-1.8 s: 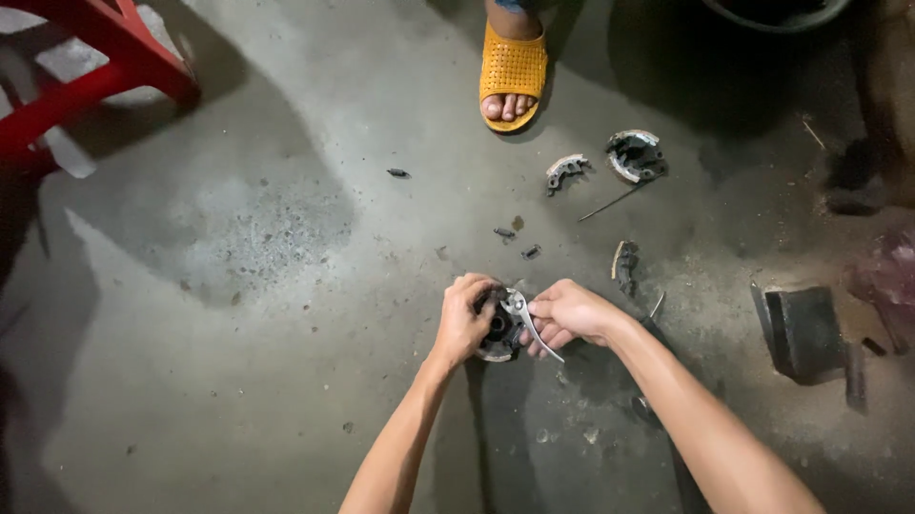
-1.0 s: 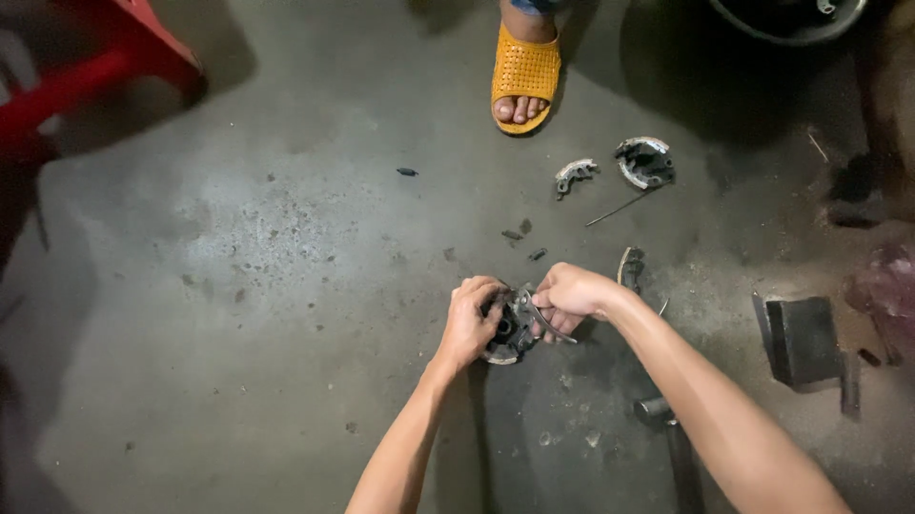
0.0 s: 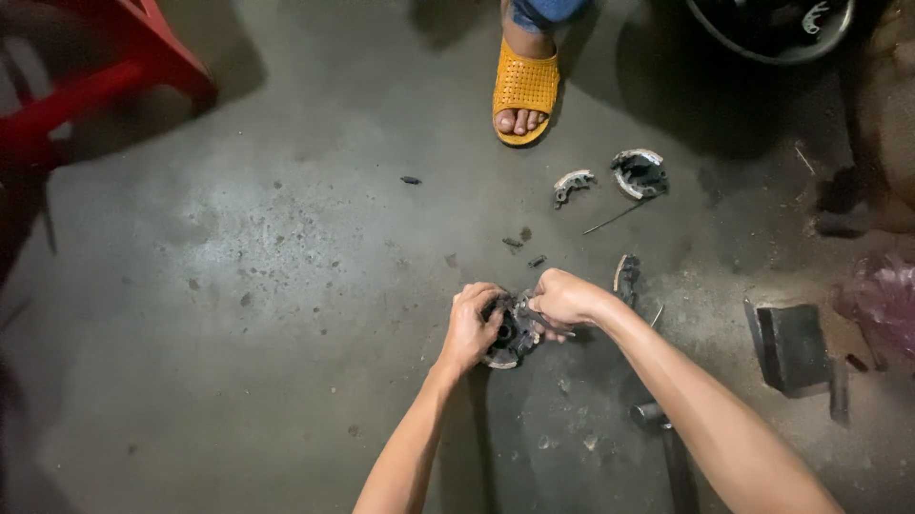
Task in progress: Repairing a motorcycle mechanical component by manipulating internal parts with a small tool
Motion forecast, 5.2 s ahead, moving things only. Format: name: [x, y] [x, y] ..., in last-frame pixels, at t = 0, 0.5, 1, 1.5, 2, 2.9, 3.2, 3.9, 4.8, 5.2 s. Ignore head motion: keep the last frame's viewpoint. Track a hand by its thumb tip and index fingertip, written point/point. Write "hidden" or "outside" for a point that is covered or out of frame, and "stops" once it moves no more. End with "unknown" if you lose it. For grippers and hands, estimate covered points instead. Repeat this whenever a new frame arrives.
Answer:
round metal clutch assembly: [508, 333] [506, 333] [507, 334] [509, 332] [511, 331] [517, 322] [507, 309] stops
metal pliers: [539, 317] [541, 316] [530, 305] [529, 303] [526, 300] [568, 297] [576, 283] [597, 244] [532, 313] [532, 313]
small dark spring: [512, 243] [512, 243] [512, 243] [512, 243] [512, 243] [512, 243] [501, 243] [472, 245] [506, 277] [508, 283]
left hand: [501, 314]/[506, 300] [501, 315]/[506, 303] [500, 310]/[505, 299] [506, 336]/[491, 284] [500, 365]/[481, 297] [501, 346]/[494, 281] [508, 227]/[503, 226] [468, 245]/[470, 233] [505, 285]/[499, 265] [504, 295]/[501, 276]
right hand: [535, 302]/[538, 318] [536, 303]/[539, 317] [536, 300]/[539, 316] [531, 296]/[534, 309] [530, 295]/[536, 313] [584, 307]/[586, 310] [565, 298]/[570, 307] [578, 261]/[576, 265] [533, 327]/[550, 358] [533, 323]/[549, 351]

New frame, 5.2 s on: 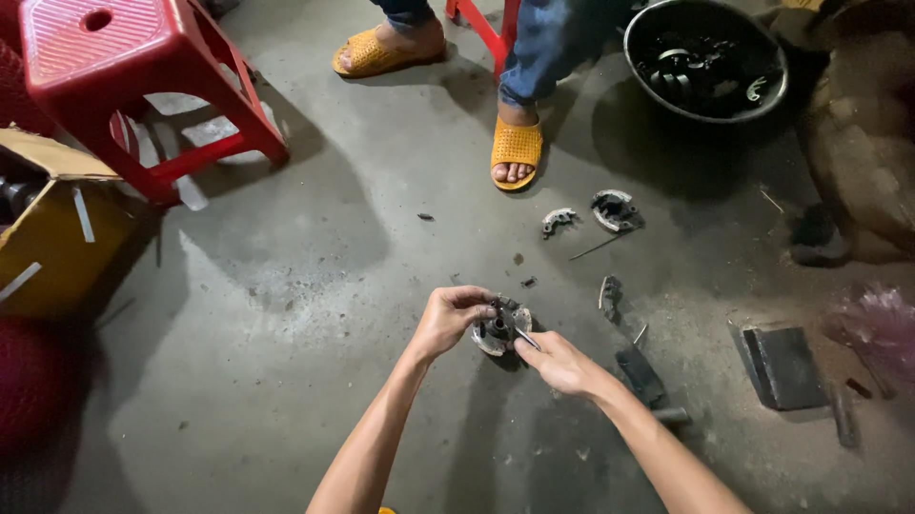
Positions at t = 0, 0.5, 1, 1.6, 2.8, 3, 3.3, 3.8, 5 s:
left hand: [495, 315]/[493, 300] [494, 320]/[497, 308] [492, 319]/[499, 307] [501, 316]/[507, 310] [481, 298]/[483, 289] [479, 295]/[480, 287] [477, 295]/[478, 283] [494, 307]/[492, 291] [493, 314]/[507, 305]
right hand: [521, 342]/[536, 367] [522, 342]/[530, 370] [510, 340]/[513, 370] [517, 348]/[515, 367] [526, 327]/[513, 342] [520, 323]/[508, 340] [520, 329]/[512, 344] [512, 338]/[527, 367] [518, 346]/[521, 365]

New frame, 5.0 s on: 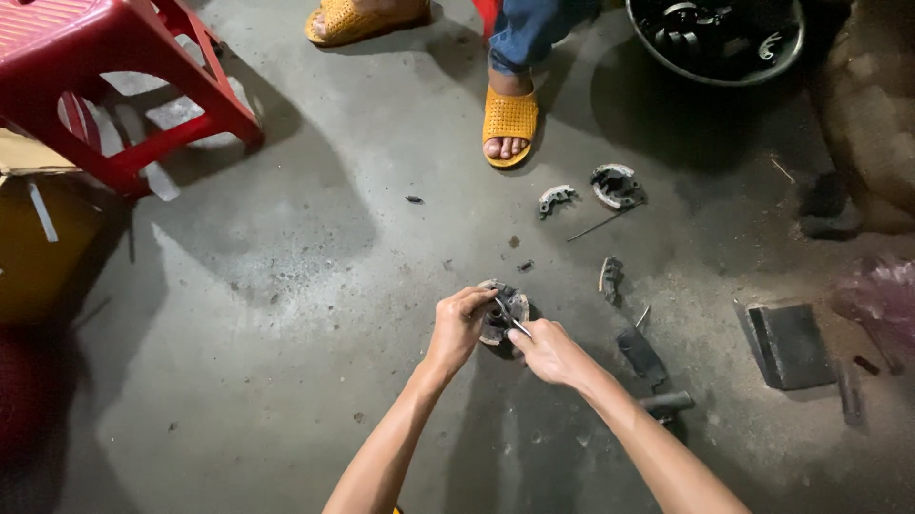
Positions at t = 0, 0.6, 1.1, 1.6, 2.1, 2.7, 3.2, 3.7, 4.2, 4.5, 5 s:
metal pliers: [513, 321] [512, 321] [510, 320] [527, 315] [561, 297] [522, 291] [525, 301] [526, 305] [527, 305] [530, 303] [554, 283]
small dark spring: [525, 266] [525, 266] [525, 266] [525, 266] [509, 261] [489, 255] [497, 260] [508, 278] [501, 271] [496, 266] [489, 259]
left hand: [487, 304]/[501, 296] [485, 302]/[502, 295] [482, 302]/[502, 296] [490, 282]/[500, 278] [518, 269]/[518, 268] [480, 260]/[482, 250] [488, 265]/[490, 254] [497, 288]/[508, 277] [505, 288]/[515, 281] [505, 285]/[518, 282] [479, 264]/[481, 256]
right hand: [513, 335]/[517, 355] [509, 337]/[509, 353] [511, 335]/[511, 355] [524, 324]/[527, 350] [549, 303]/[536, 318] [520, 301]/[526, 332] [520, 306]/[533, 338] [522, 308]/[535, 338] [520, 319]/[521, 343] [523, 314]/[532, 334] [543, 300]/[541, 331]

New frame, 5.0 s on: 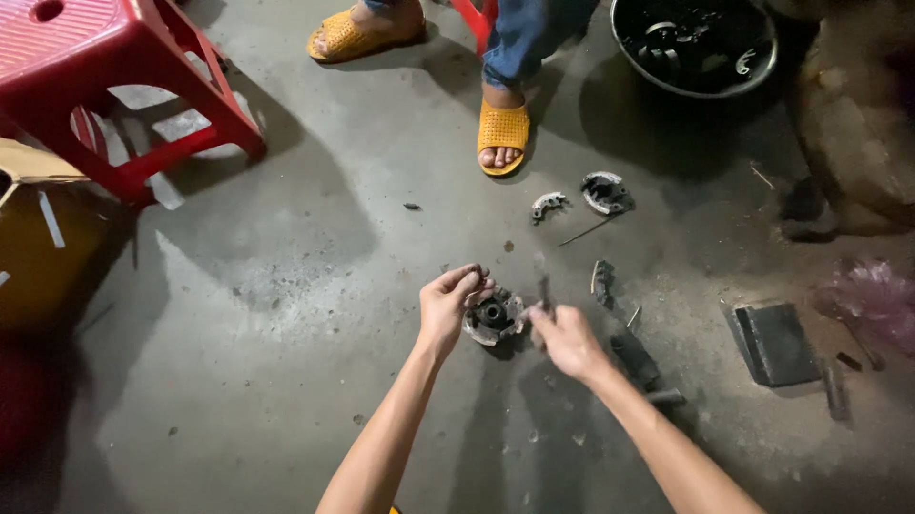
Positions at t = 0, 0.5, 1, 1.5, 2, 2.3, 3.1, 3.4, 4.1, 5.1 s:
metal pliers: [545, 294] [514, 322] [514, 322] [513, 324] [517, 320] [515, 322] [518, 316] [516, 317] stops
small dark spring: [482, 271] [493, 283] [494, 289] [494, 290] hidden hidden hidden [479, 277] [491, 289] hidden
left hand: [473, 276]/[474, 269] [486, 286]/[486, 277] [491, 302]/[494, 288] [490, 303]/[497, 295] [490, 300]/[507, 291] [486, 301]/[503, 293] [470, 293]/[476, 282] [479, 285]/[480, 273] [486, 302]/[494, 288] [487, 302]/[499, 293]
right hand: [535, 311]/[533, 342] [513, 336]/[523, 363] [515, 333]/[527, 363] [513, 331]/[517, 360] [513, 334]/[515, 351] [511, 336]/[512, 352] [516, 322]/[508, 348] [510, 327]/[504, 351] [507, 332]/[521, 361] [505, 337]/[508, 355]

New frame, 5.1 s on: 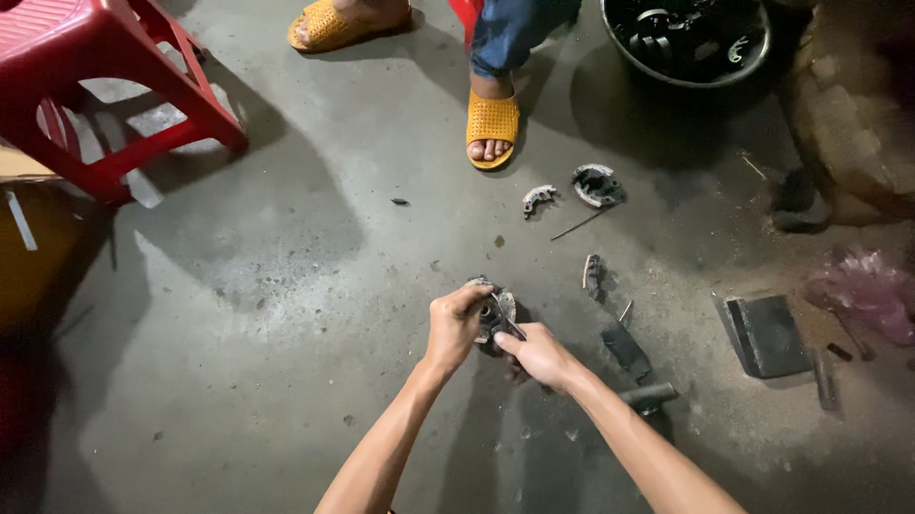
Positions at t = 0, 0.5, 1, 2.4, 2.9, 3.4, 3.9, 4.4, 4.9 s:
metal pliers: [506, 321] [507, 319] [504, 319] hidden [529, 255] [499, 301] stops
small dark spring: [400, 201] [400, 201] [400, 201] [423, 239] [463, 252] [471, 260] [479, 271] hidden hidden
left hand: [481, 301]/[493, 292] [482, 297]/[494, 291] [478, 300]/[492, 292] [441, 252]/[437, 240] [460, 261]/[458, 250] [461, 264]/[461, 253] [476, 279]/[482, 268] [477, 282]/[486, 272] [469, 280]/[486, 269]
right hand: [499, 335]/[503, 354] [500, 329]/[501, 345] [500, 329]/[500, 346] [541, 304]/[541, 309] [519, 264]/[515, 290] [493, 305]/[509, 336] [496, 311]/[513, 336] [498, 311]/[514, 311] [498, 309]/[495, 330]

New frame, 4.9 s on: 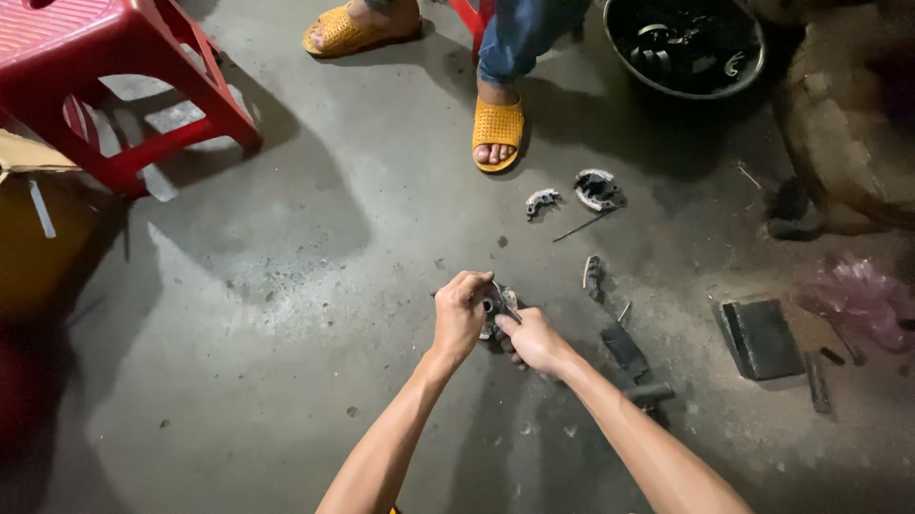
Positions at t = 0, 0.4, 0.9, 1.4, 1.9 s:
left hand: [475, 290]/[493, 280] [476, 288]/[493, 279] [467, 283]/[467, 277] [466, 274]/[468, 262] [478, 286]/[478, 273]

